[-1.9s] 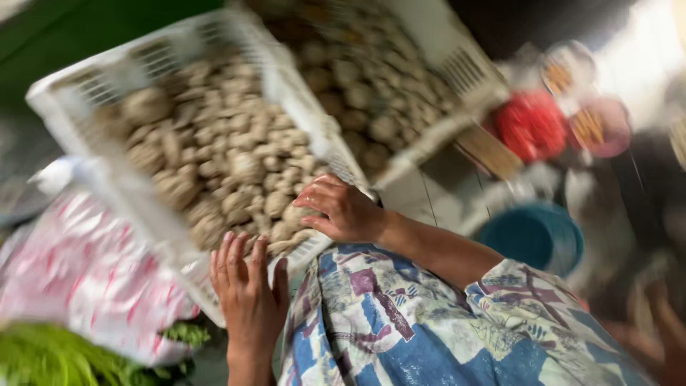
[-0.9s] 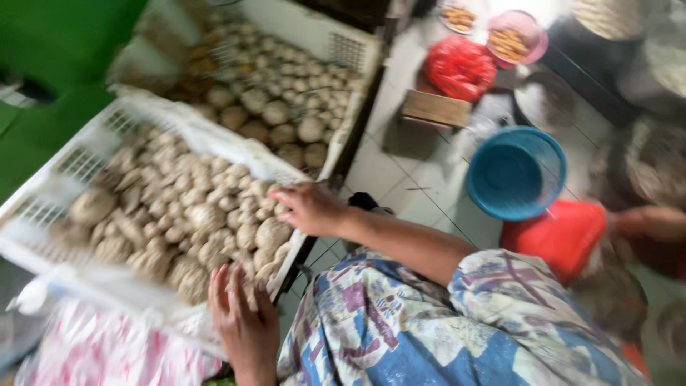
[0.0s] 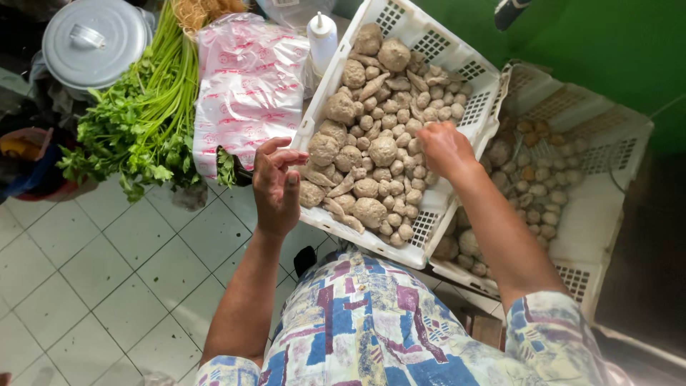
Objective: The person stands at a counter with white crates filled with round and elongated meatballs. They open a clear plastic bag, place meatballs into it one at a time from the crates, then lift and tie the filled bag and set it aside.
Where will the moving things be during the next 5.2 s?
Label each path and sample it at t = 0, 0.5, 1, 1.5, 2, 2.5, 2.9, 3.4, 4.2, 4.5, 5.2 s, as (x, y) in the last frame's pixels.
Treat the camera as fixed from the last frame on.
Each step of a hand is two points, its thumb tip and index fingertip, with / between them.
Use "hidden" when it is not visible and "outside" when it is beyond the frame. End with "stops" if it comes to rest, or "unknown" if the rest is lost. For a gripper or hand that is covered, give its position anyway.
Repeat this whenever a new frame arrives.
clear plastic bag with red print: (252, 91) (252, 91) (252, 91) (252, 91) (252, 91) (252, 91) (252, 91) (252, 91) (246, 88) (247, 86) (237, 76)
left hand: (294, 174)/(297, 154) (299, 170)/(295, 168) (261, 155)/(249, 135) (255, 129)/(254, 123) (254, 119)/(256, 113) (261, 151)/(254, 142) (248, 148)/(248, 138) (241, 134)/(243, 122) (227, 104)/(229, 108) (235, 93)/(228, 100) (220, 83)/(218, 92)
right hand: (430, 144)/(418, 135) (422, 143)/(426, 119) (411, 209)/(420, 195) (415, 206)/(424, 194) (413, 207)/(421, 194) (404, 210)/(412, 199) (380, 161)/(371, 139) (378, 160)/(367, 135) (418, 182)/(426, 171) (413, 185)/(420, 174) (243, 102)/(232, 79)

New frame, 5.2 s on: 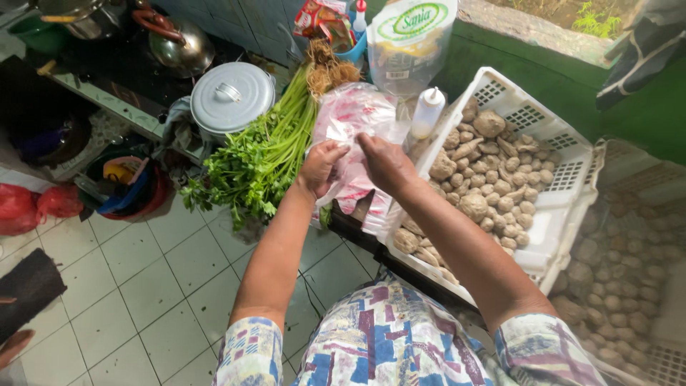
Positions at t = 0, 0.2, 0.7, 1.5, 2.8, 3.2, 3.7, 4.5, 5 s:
clear plastic bag with red print: (354, 134) (338, 144) (333, 162) (287, 264) (379, 231) (367, 219) (369, 214) (369, 215) (362, 215)
clear plastic bag with red print: hidden hidden (360, 120) (410, 138) stops
large round meatball: (473, 207) (473, 207) (473, 207) hidden (475, 210) (480, 210) (447, 198) (478, 186) (478, 186)
left hand: (350, 140)/(348, 147) (298, 122)/(300, 135) (308, 149)/(319, 145) (299, 284)/(304, 285) (375, 228)/(381, 243) (393, 228)/(392, 242) (398, 226)/(396, 240) (400, 224)/(400, 238) (386, 236)/(384, 249)
right hand: (364, 157)/(358, 137) (379, 151)/(375, 148) (350, 154)/(351, 149) (409, 146)/(408, 144) (467, 210)/(469, 223) (420, 220)/(421, 194) (455, 202)/(465, 183) (415, 207)/(413, 189) (415, 244)/(402, 233)

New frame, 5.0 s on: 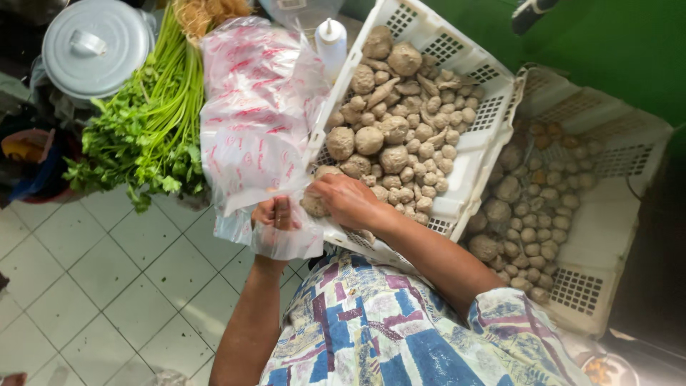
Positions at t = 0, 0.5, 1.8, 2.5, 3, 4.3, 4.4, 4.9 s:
clear plastic bag with red print: (263, 177) (261, 186) (260, 199) stops
large round meatball: (393, 160) (393, 160) (393, 160) (393, 160) (393, 160) (386, 158) (385, 158) (348, 194)
left hand: (286, 198)/(290, 211) (289, 197)/(289, 213) (323, 212)/(319, 234) (315, 209)/(309, 229) (324, 220)/(324, 215) (319, 211)/(314, 231) stops
right hand: (327, 200)/(313, 190) (381, 196)/(378, 185) (362, 200)/(355, 191) (368, 158)/(371, 161) (342, 209)/(343, 203) (381, 173)/(391, 152) (382, 171)/(389, 148) (348, 209)/(340, 174)

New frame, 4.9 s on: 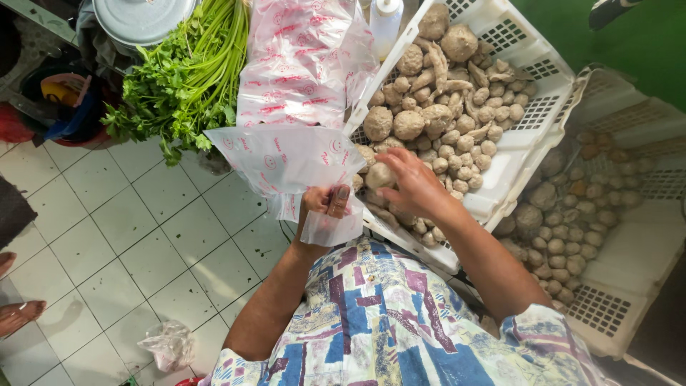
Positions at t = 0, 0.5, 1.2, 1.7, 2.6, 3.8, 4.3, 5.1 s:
clear plastic bag with red print: (294, 167) (297, 166) (299, 162) (297, 160) (291, 173) (297, 167) (301, 172) (362, 231)
elongated meatball: (384, 216) (380, 211) (392, 194) (401, 182) (440, 63) stops
left hand: (349, 186)/(340, 211) (349, 189)/(345, 209) (355, 184)/(345, 203) (351, 183)/(349, 201) (356, 188)/(348, 214) (370, 188)/(357, 203) (371, 192)/(361, 211) (437, 240)/(429, 249)
right hand: (377, 192)/(376, 156) (406, 222)/(389, 218) (388, 212)/(385, 209) (396, 194)/(400, 190) (454, 178)/(464, 154) (415, 157)/(420, 130) (380, 203)/(386, 181) (505, 217)/(511, 203)

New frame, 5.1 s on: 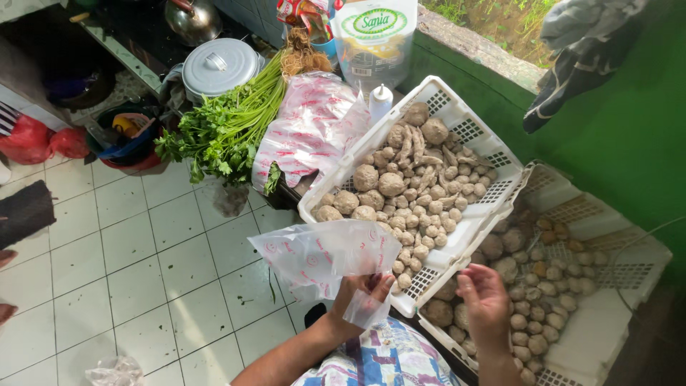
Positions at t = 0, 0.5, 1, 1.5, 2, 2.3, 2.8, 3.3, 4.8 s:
clear plastic bag with red print: (330, 257) (334, 260) (332, 251) (341, 256) (358, 251) (333, 252) (319, 258) (312, 268) (351, 197)
left hand: (392, 277)/(386, 286) (389, 291)/(388, 280) (381, 285)/(387, 271) (375, 300)/(380, 286) (278, 253)/(271, 239) (338, 285)/(318, 253) (289, 269)/(291, 243) (297, 291)/(305, 294) (377, 210)/(394, 194)
right hand: (463, 278)/(469, 267) (395, 276)/(396, 261) (390, 273)/(386, 258) (408, 259)/(398, 252) (432, 236)/(425, 238) (398, 242)/(393, 244) (368, 263)/(362, 267) (358, 255)/(352, 258) (378, 253)/(399, 208)

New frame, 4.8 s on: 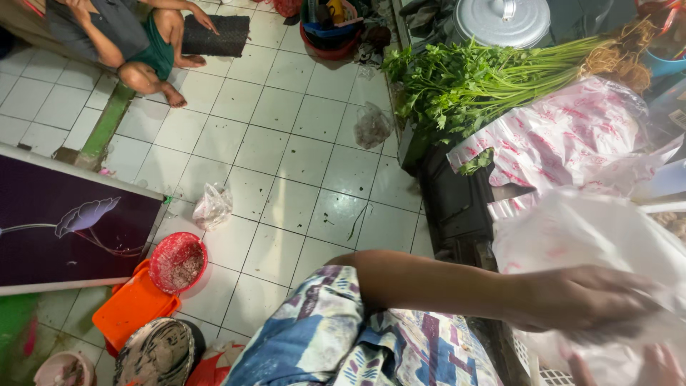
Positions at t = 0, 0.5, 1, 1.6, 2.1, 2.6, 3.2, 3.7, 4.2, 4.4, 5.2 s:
clear plastic bag with red print: (590, 263) (611, 319) (561, 284) (514, 276) (537, 273) (578, 337) (578, 302) (561, 284) (543, 272) (546, 269) (549, 275)
left hand: (627, 307)/(655, 303) (649, 341)/(671, 336) (560, 290)/(574, 285) (505, 255)/(510, 250) (514, 295)/(513, 300) (538, 340)/(535, 360) (568, 258)/(570, 267) (547, 258)/(554, 259) (535, 245)/(534, 246) (535, 242)/(535, 245) (542, 248)/(542, 250)
right hand: (567, 333)/(648, 321) (564, 384)/outside (542, 353)/(558, 348) outside (563, 380)/(560, 371) outside (515, 325)/(570, 344) (526, 361)/(540, 351) outside outside outside

